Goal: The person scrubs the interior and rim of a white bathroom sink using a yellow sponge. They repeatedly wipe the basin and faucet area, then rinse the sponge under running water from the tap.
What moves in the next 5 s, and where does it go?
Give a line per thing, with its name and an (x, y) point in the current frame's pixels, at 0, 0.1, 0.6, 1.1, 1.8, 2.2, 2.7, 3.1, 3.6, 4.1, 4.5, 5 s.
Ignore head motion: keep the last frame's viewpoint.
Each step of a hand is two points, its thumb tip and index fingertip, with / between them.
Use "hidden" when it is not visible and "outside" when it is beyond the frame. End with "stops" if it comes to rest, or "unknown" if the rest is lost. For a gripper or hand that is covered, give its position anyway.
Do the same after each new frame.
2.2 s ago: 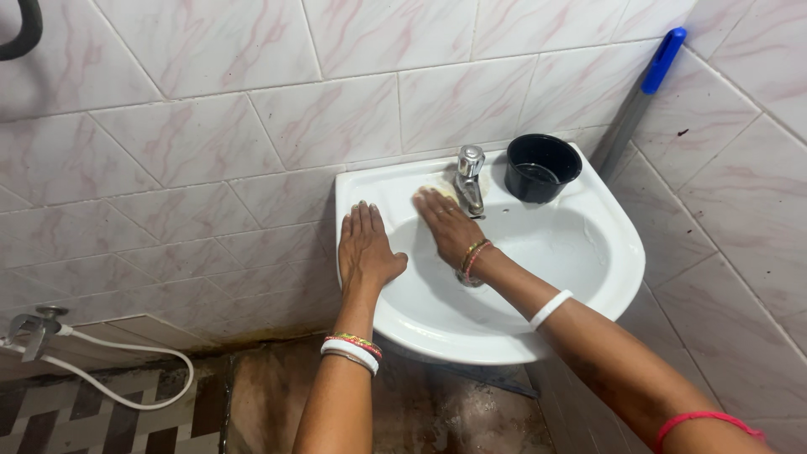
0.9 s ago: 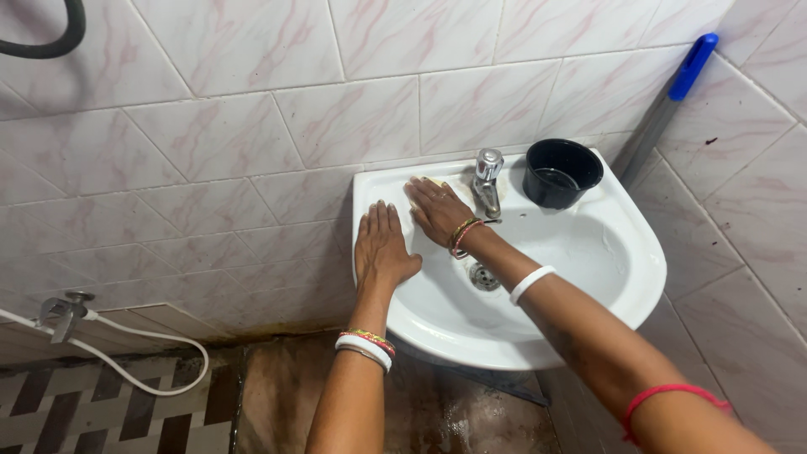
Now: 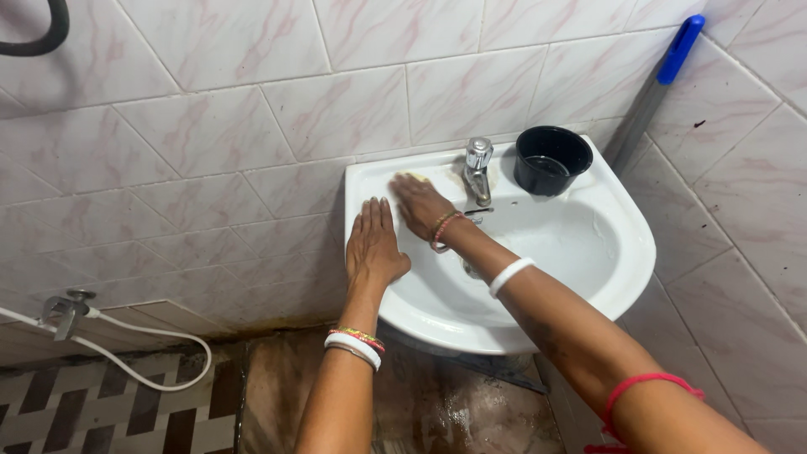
yellow sponge: (411, 183) (398, 189) (442, 188) (449, 187) (498, 241) (475, 232) (476, 233) (473, 232) (480, 240) (480, 248) (479, 236) (485, 238)
left hand: (397, 255)/(381, 197) (401, 256)/(378, 199) (411, 256)/(380, 203) (410, 257)/(382, 201) (475, 166)/(451, 138) (487, 167)/(476, 142) (498, 168)/(454, 147) (486, 166)/(473, 138) (465, 190)/(460, 183) (468, 237)/(465, 231) (470, 189)/(462, 182) (507, 161)/(469, 135)
right hand: (399, 205)/(392, 182) (392, 212)/(383, 189) (429, 208)/(419, 181) (455, 213)/(428, 187) (508, 245)/(487, 232) (482, 223)/(476, 221) (470, 219)/(473, 223) (469, 230)/(468, 228) (462, 222)/(470, 239) (475, 237)/(477, 239) (479, 223)/(478, 230) (480, 219)/(476, 225)

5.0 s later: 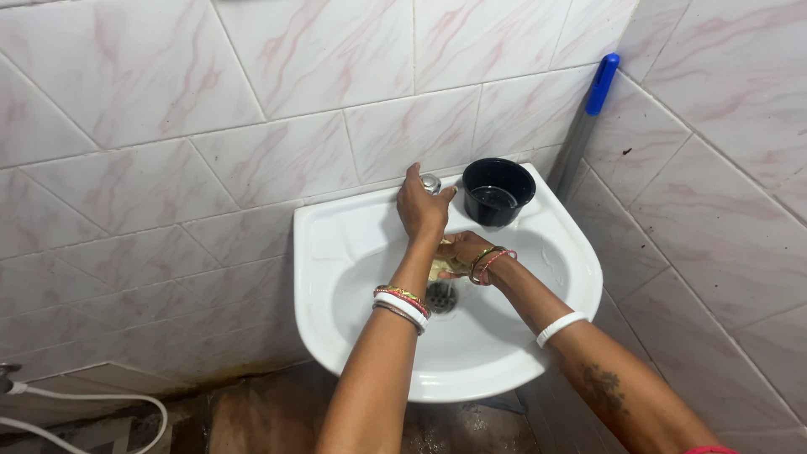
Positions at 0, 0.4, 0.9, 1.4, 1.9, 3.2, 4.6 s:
yellow sponge: (440, 266) (433, 266) (437, 264) (441, 265) (422, 279) (387, 217) (390, 218)
left hand: (454, 190)/(415, 166) (442, 201)/(428, 171) (441, 196)/(411, 156) (438, 193)/(415, 167) (391, 218)/(376, 200) (354, 269)/(341, 234) (348, 272)/(337, 234)
right hand: (434, 247)/(430, 253) (434, 247)/(429, 250) (439, 248)/(434, 250) (438, 250)/(434, 251) (421, 269)/(409, 262) (391, 241)/(374, 213) (404, 242)/(381, 216)

